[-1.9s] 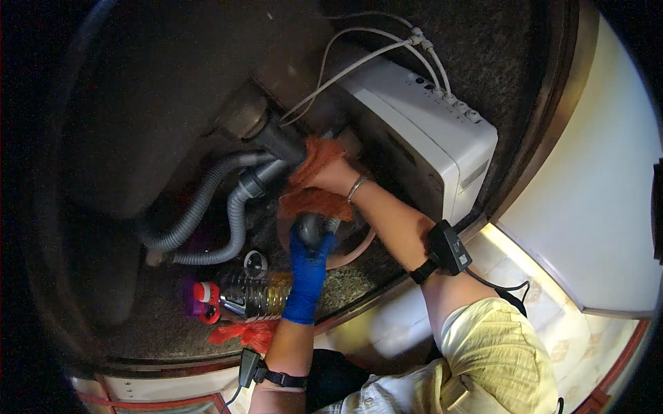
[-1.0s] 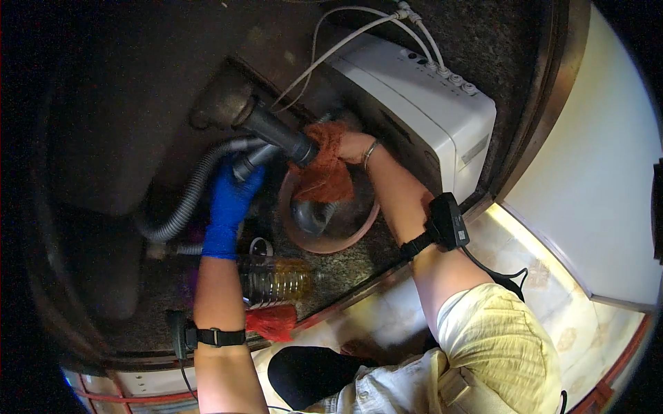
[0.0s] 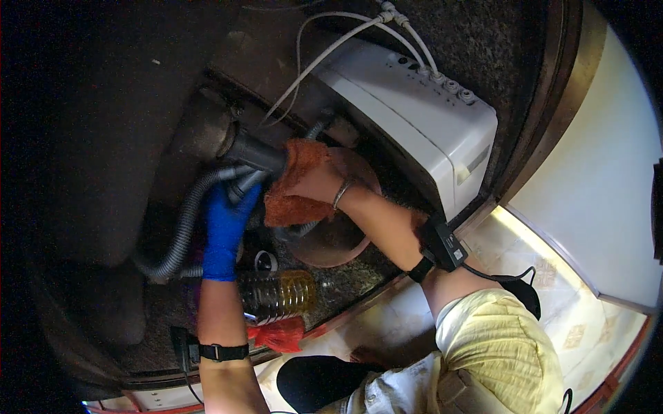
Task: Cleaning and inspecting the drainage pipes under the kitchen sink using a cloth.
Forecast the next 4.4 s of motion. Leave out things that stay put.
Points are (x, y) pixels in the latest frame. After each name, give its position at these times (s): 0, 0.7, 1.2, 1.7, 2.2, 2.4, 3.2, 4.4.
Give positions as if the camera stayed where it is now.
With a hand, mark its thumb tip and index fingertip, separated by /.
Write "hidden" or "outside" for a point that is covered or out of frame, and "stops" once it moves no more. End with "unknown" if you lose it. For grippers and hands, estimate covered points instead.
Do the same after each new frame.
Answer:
orange cleaning cloth: (297, 183) (302, 180) (305, 188) (295, 180) (296, 183) (298, 177) (302, 185) (302, 164)
right hand: (278, 185)/(286, 148) (284, 185)/(290, 151) (284, 193)/(276, 154) (269, 195)/(286, 157) (279, 200)/(268, 155) (280, 195)/(276, 151) (281, 190)/(278, 147) (271, 180)/(286, 148)

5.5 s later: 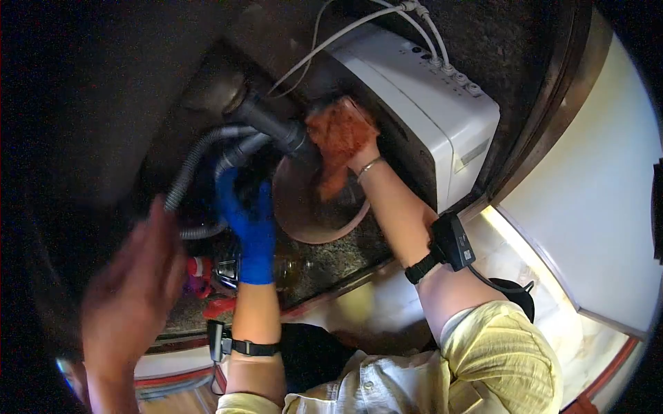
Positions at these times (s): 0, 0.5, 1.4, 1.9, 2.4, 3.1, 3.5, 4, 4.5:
orange cleaning cloth: (338, 140) (333, 159) (322, 137) (278, 136) (256, 134) (263, 140) (315, 116) (329, 159) (324, 144)
left hand: (263, 182)/(242, 169) (297, 227)/(282, 217) (309, 233)/(293, 220) (308, 240)/(292, 226) (311, 251)/(295, 235) (318, 247)/(306, 231) (286, 219)/(283, 214) (280, 163)/(271, 151) (287, 160)/(278, 145)
right hand: (342, 108)/(325, 110) (329, 129)/(313, 137) (300, 127)/(301, 116) (245, 159)/(260, 104) (222, 152)/(238, 89) (236, 142)/(235, 104) (282, 133)/(298, 81) (309, 169)/(315, 154) (304, 147)/(305, 130)

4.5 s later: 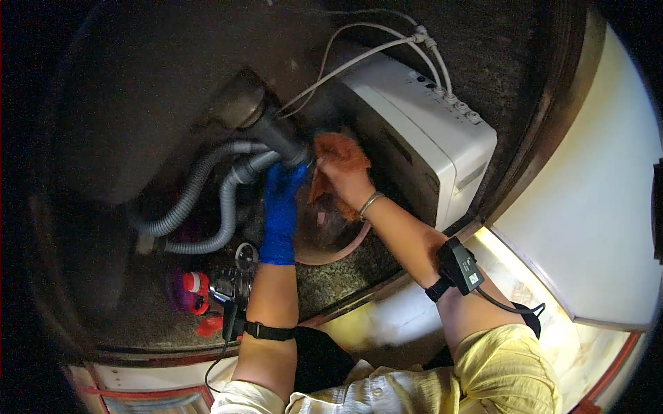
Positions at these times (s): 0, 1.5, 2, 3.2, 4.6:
orange cleaning cloth: (338, 160) (346, 190) (333, 203) (355, 189) (341, 146)
left hand: (301, 173)/(292, 158) (323, 183)/(312, 164) (308, 185)/(294, 165) (330, 190)/(321, 180) (310, 223)/(290, 206)
right hand: (318, 161)/(320, 145) (332, 147)/(327, 152) (329, 159)/(318, 167) (341, 144)/(337, 146) (312, 126)/(318, 124)

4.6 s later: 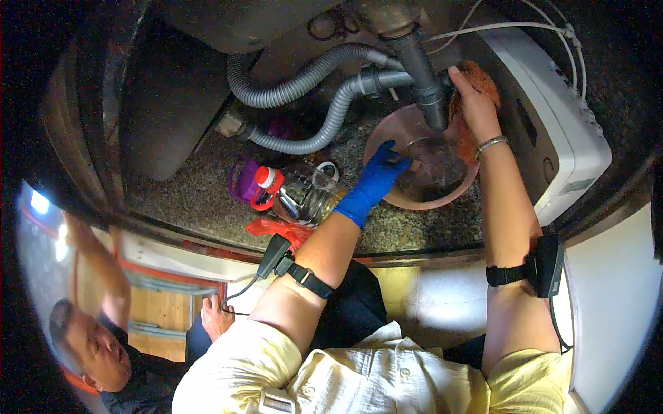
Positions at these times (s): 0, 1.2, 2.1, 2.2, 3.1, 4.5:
orange cleaning cloth: (472, 103) (475, 104) (474, 98) (475, 95) (435, 125) (401, 175)
left hand: (407, 166)/(392, 142) (404, 165)/(394, 143) (433, 187)/(428, 165) (432, 185)/(427, 164) (437, 164)/(414, 129) (409, 146)/(408, 131)
right hand: (451, 71)/(454, 73) (458, 63)/(463, 73) (440, 70)/(455, 69) (440, 69)/(455, 68) (408, 154)/(422, 136) (417, 160)/(421, 165)

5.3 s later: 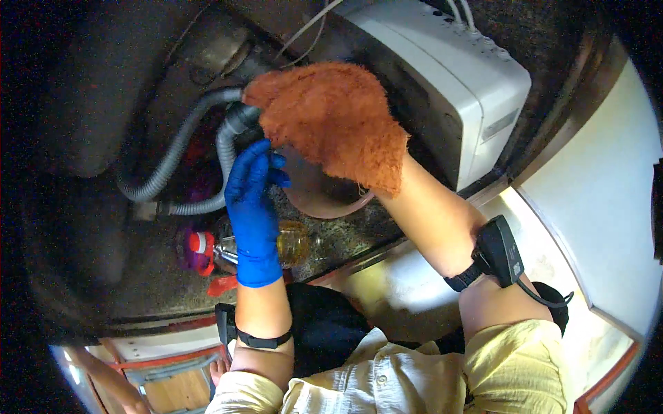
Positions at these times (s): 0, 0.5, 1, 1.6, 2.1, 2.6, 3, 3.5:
orange cleaning cloth: (334, 119) (360, 88) (358, 94) (302, 114) (292, 122) (305, 115) (305, 119) (323, 109)
left hand: (270, 163)/(270, 145) (319, 130)/(309, 112) (328, 138)/(328, 125) (317, 150)/(314, 132) (321, 148)/(313, 129) (320, 164)/(315, 148) (315, 158)/(308, 146) (235, 133)/(246, 110)
right hand: (318, 114)/(315, 103) (340, 70)/(339, 51) (321, 113)/(316, 91) (288, 126)/(285, 98) (271, 140)/(267, 105) (281, 133)/(278, 111) (288, 124)/(276, 102) (300, 108)/(296, 72)

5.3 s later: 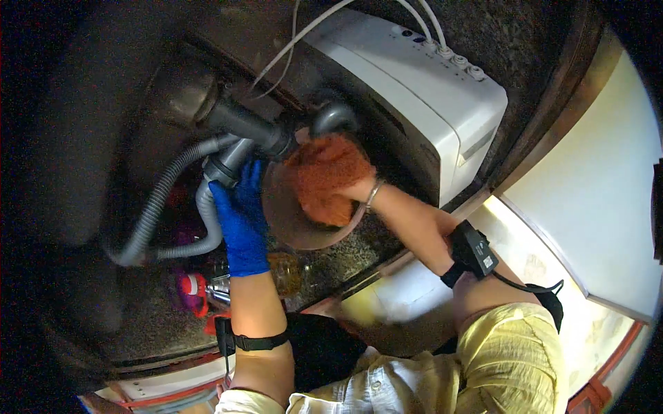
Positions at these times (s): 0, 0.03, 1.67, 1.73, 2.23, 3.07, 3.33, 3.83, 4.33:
orange cleaning cloth: (329, 176) (329, 181) (326, 144) (331, 146) (329, 165) (335, 150) (326, 150) (346, 159) (369, 187)
gray curved drain trap with corrugated hose: (330, 117) (330, 117) hidden hidden hidden (314, 200) (314, 201) (318, 198) (338, 194)
left hand: (213, 184)/(240, 156) (213, 184)/(240, 156) (293, 157)/(305, 150) (298, 155)/(310, 148) (312, 173)/(325, 165) (240, 227)/(253, 215) (295, 175)/(308, 163) (325, 187)/(320, 175) (287, 210)/(295, 188)
right hand: (300, 172)/(297, 153) (305, 178)/(300, 160) (313, 157)/(315, 139) (315, 158)/(314, 138) (321, 151)/(309, 139) (302, 173)/(289, 147) (301, 171)/(289, 145) (339, 231)/(328, 203) (327, 208)/(318, 186)

